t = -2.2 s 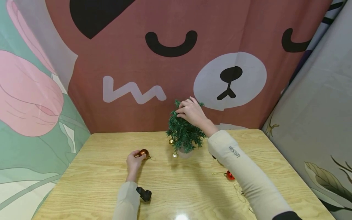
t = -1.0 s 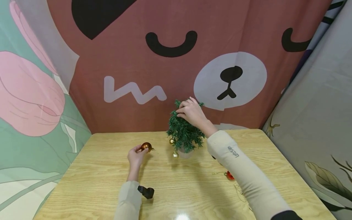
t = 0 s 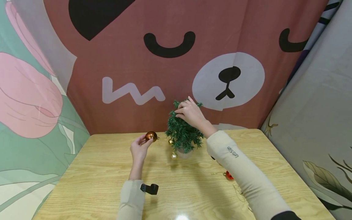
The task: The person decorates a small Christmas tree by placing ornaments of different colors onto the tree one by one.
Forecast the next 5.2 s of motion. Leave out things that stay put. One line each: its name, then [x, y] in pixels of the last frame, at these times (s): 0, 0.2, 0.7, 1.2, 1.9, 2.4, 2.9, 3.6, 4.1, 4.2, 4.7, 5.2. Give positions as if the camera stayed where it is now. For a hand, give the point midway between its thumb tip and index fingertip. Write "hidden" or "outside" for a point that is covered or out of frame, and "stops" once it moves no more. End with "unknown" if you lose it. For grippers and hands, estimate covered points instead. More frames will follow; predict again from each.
shiny copper ball ornament: [151, 137] [152, 136] [153, 129] [156, 125] [161, 121] [161, 119] [160, 119] [160, 119] [161, 121] [160, 121] [160, 123] [157, 124]
left hand: [150, 137] [151, 136] [151, 130] [156, 125] [159, 121] [159, 119] [159, 119] [159, 119] [159, 122] [159, 122] [159, 124] [156, 126]
right hand: [176, 114] [176, 114] [176, 114] [177, 114] [177, 115] [177, 115] [178, 108] [173, 112] [169, 122] [168, 123] [168, 121] [170, 126]

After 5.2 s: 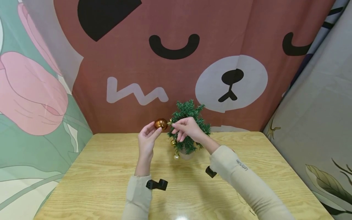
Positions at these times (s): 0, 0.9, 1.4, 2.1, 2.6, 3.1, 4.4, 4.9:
shiny copper ball ornament: [161, 125] [166, 130] [167, 131] [171, 131] [171, 129] stops
left hand: [160, 126] [165, 132] [166, 133] [166, 119] [172, 115] [175, 114] stops
right hand: [173, 126] [176, 118] [174, 117] [172, 116] [171, 113] [172, 109] [177, 112] [177, 114]

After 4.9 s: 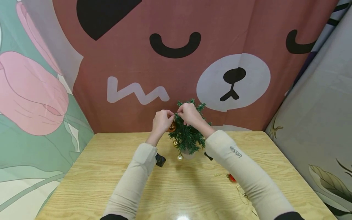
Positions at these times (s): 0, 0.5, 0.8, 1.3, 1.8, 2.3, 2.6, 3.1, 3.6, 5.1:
left hand: [176, 116] [177, 116] [176, 114] [176, 115] [177, 119] [183, 126] [185, 128] [188, 134] [191, 140] [199, 149]
right hand: [178, 114] [178, 114] [179, 114] [185, 115] [200, 115] [215, 123] [220, 127] [230, 136] [236, 150] [247, 167]

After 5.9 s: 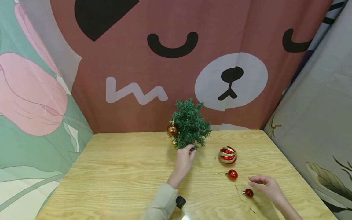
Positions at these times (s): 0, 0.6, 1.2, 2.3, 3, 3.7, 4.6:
small dark red ball ornament: [249, 193] [249, 193] [249, 193] [247, 192] [243, 184] [234, 177] [222, 169]
right hand: [251, 182] [253, 189] [251, 190] [249, 191] [245, 183] [236, 176] [224, 168]

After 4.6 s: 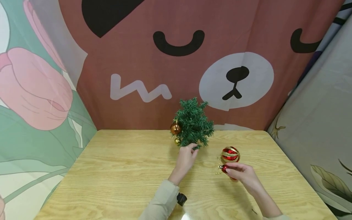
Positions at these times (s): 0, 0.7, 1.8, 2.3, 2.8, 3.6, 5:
small dark red ball ornament: [225, 169] [218, 163] [211, 156] [209, 156] [207, 156] [208, 155] [205, 156]
left hand: [200, 148] [199, 147] [200, 145] [203, 145] [207, 152] [199, 147] [198, 144]
right hand: [226, 168] [220, 163] [213, 155] [211, 154] [211, 155] [211, 153] [208, 153]

